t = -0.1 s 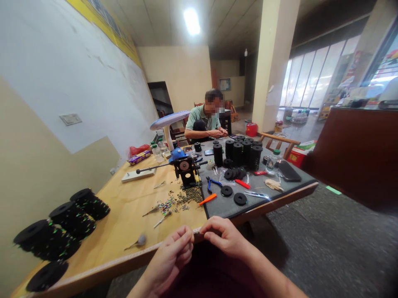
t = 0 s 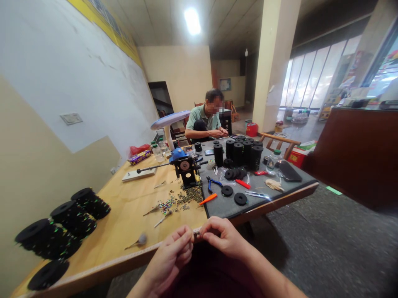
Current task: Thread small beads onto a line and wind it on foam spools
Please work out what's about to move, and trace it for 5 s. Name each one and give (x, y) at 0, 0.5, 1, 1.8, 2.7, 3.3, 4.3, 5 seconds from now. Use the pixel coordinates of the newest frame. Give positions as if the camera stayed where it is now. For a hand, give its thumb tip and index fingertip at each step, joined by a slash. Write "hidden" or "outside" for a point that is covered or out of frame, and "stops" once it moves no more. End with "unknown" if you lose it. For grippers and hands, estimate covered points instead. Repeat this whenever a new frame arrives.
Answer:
right hand: (205, 235)/(200, 238) (209, 238)/(207, 242) (203, 238)/(200, 237) (207, 238)/(207, 243) (203, 240)/(203, 246) (198, 242)/(197, 244) (199, 242)/(196, 244) (201, 244)/(201, 253)

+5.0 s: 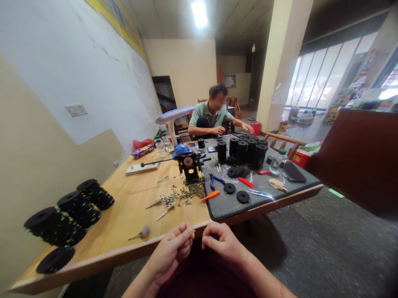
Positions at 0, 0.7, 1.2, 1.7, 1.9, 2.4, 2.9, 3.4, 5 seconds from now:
black foam spool: (243, 197) (243, 197) (243, 197) (243, 197) (243, 197) (243, 197) (243, 197) (243, 197) (220, 220)
thin line with small beads: (198, 237) (198, 235) (198, 236) (198, 240) (199, 239) (200, 240) (201, 244) (200, 243) hidden
left hand: (194, 228)/(191, 239) (199, 229)/(193, 242) (200, 231)/(193, 242) (194, 228)/(189, 240) (193, 229)/(190, 240) (190, 232)/(187, 241) (201, 243)/(200, 246) (199, 241)/(199, 245) (203, 251)/(203, 229)
right hand: (204, 240)/(204, 248) (198, 236)/(199, 240) (203, 240)/(203, 244) (203, 239)/(205, 244) (202, 239)/(205, 245) (202, 241)/(203, 244) (205, 245)/(204, 249) (203, 244)/(202, 249) (225, 218)/(225, 211)

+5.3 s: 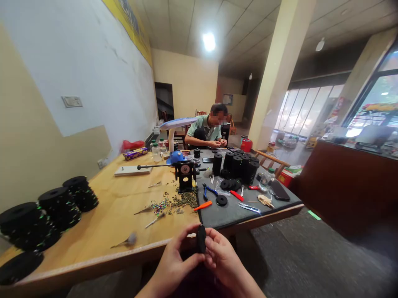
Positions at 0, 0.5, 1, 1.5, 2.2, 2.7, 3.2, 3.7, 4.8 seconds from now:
black foam spool: (201, 240) (189, 240) (194, 248) (193, 247) (192, 261) (193, 250) (196, 249) (203, 256) (196, 251)
left hand: (202, 255)/(200, 227) (193, 252)/(190, 231) (192, 257)/(194, 234) (194, 255)/(193, 242) (188, 257)/(191, 256) (194, 253)/(191, 249) (196, 253)/(196, 246) (202, 250)/(199, 250) (201, 254)/(199, 243)
right hand: (206, 238)/(202, 236) (197, 254)/(198, 264) (197, 246)/(201, 253) (200, 247)/(199, 256) (199, 255)/(195, 254) (198, 255)/(197, 254) (199, 256)/(196, 258) (203, 261)/(201, 263) (202, 249)/(199, 250)

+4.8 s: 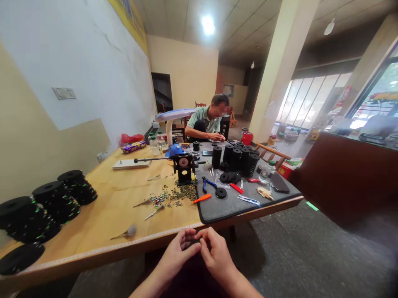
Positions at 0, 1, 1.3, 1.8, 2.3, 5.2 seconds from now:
black foam spool: (194, 243) (197, 250) (197, 250) (197, 253) (197, 253) (147, 265)
left hand: (199, 245)/(197, 235) (198, 248)/(198, 239) (193, 254)/(197, 235) (198, 254)/(200, 242) (199, 251)/(198, 243) (145, 252)/(145, 259)
right hand: (201, 240)/(197, 242) (203, 237)/(204, 243) (203, 237)/(204, 243) (202, 241)/(201, 246) (200, 242)/(199, 248) (166, 196)/(167, 198)

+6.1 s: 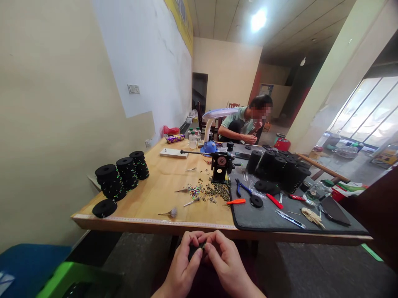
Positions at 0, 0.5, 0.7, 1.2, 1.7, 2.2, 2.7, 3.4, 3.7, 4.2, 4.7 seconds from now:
right hand: (205, 243)/(202, 247) (204, 245)/(203, 251) (206, 248)/(206, 255) (208, 248)/(206, 255) (208, 248)/(209, 255) (209, 250)/(206, 256) (207, 250)/(209, 254) (208, 247)/(211, 250) (208, 249)/(209, 256) (206, 253)/(205, 259) (206, 255)/(205, 261)

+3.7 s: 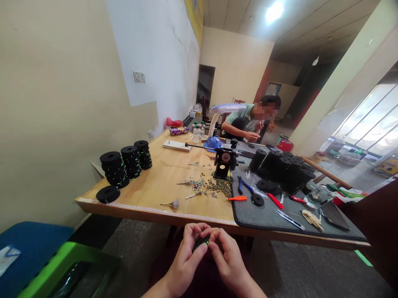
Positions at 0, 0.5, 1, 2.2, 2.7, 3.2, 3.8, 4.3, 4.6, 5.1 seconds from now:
black foam spool: (201, 244) (199, 243) (198, 243) (101, 192) (107, 191) stops
black foam spool: (257, 199) (257, 199) (257, 199) (257, 199) (257, 199) (257, 199) (259, 200) (257, 220) (239, 247) (225, 241)
left hand: (204, 241)/(204, 236) (204, 240)/(202, 239) (202, 239)/(198, 242) (106, 189)/(85, 182) (120, 188)/(93, 178) (160, 219)/(153, 205) (195, 232)/(196, 221) unknown

